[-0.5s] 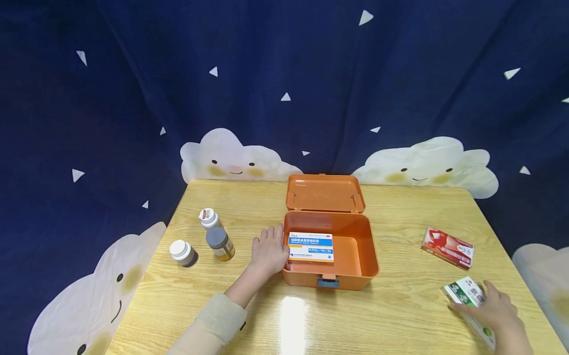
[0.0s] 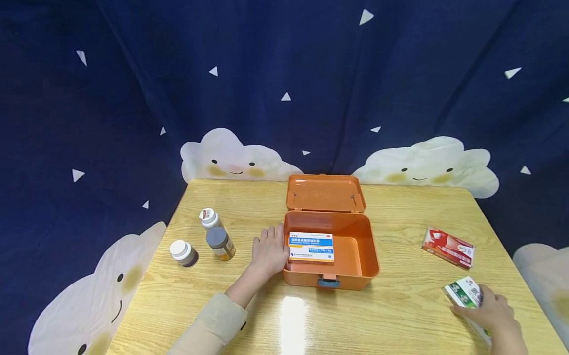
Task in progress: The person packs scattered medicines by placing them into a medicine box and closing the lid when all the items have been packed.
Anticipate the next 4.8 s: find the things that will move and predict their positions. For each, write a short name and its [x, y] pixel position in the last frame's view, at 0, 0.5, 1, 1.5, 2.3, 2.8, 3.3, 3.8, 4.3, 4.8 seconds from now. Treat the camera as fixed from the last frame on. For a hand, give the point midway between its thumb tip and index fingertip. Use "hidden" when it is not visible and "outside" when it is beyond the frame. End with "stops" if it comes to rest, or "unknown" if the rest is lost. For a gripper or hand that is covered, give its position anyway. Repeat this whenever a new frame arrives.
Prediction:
white and green medicine carton: [477, 311] [475, 303] [472, 296] [452, 271] [416, 242] [389, 229] [362, 224] [344, 224] [330, 231] [319, 238]

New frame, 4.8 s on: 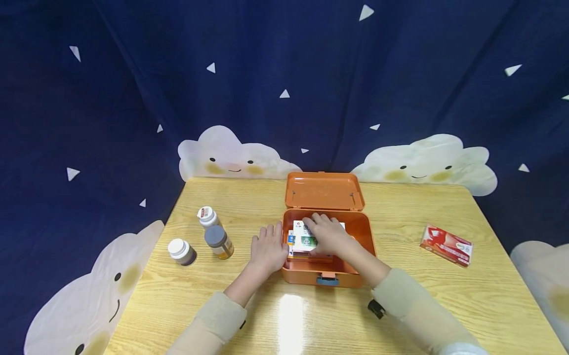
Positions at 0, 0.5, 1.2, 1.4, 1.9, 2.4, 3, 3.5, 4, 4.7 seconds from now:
right hand: [308, 238] [302, 241] [300, 242] [300, 242] [300, 242] [299, 243] [298, 241] [302, 236] [313, 220] [348, 200]

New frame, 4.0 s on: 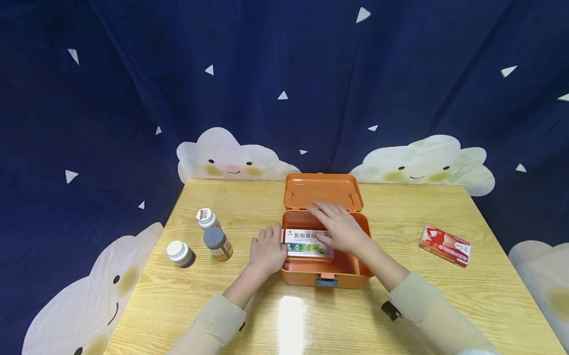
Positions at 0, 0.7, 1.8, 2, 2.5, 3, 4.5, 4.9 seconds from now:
right hand: [312, 221] [346, 201] [409, 204] [418, 210] [433, 224] [436, 234] [434, 239] [433, 239]

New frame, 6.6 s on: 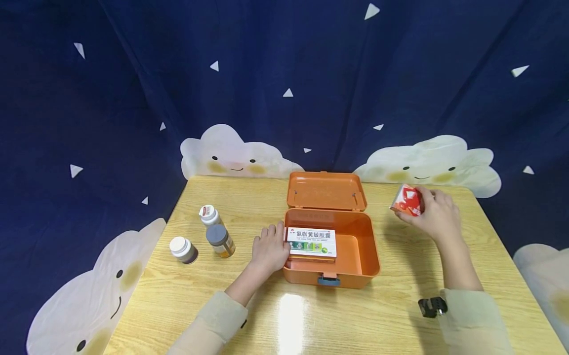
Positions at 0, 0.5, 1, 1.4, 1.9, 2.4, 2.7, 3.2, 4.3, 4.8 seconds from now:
red medicine carton: [420, 208] [400, 204] [376, 204] [355, 208] [337, 217] [326, 225] [322, 229] [317, 234] [313, 237] [313, 237]
right hand: [409, 200] [389, 198] [364, 200] [343, 206] [323, 217] [312, 225] [308, 229] [304, 234] [301, 239] [301, 239]

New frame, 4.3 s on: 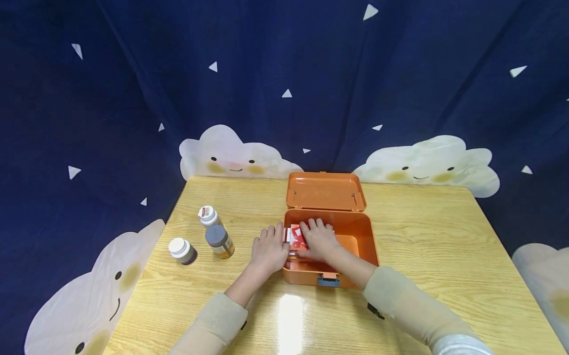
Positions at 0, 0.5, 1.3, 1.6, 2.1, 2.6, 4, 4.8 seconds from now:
left hand: [286, 232] [286, 233] [287, 233] [286, 233] [286, 232] [286, 233] [287, 233] [252, 224]
right hand: [301, 240] [301, 239] [313, 221] [331, 214] [363, 222] [371, 237] stops

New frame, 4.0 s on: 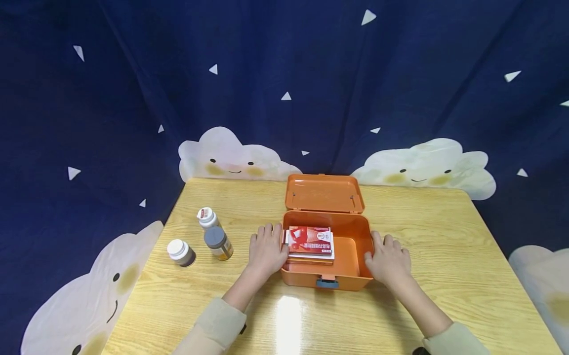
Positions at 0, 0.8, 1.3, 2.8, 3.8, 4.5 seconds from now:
amber pill bottle with gray cap: [218, 244] [218, 244] [218, 243] [219, 242] [230, 231] [254, 211]
left hand: [286, 235] [251, 225] [229, 228] [223, 232] [235, 223] [260, 204]

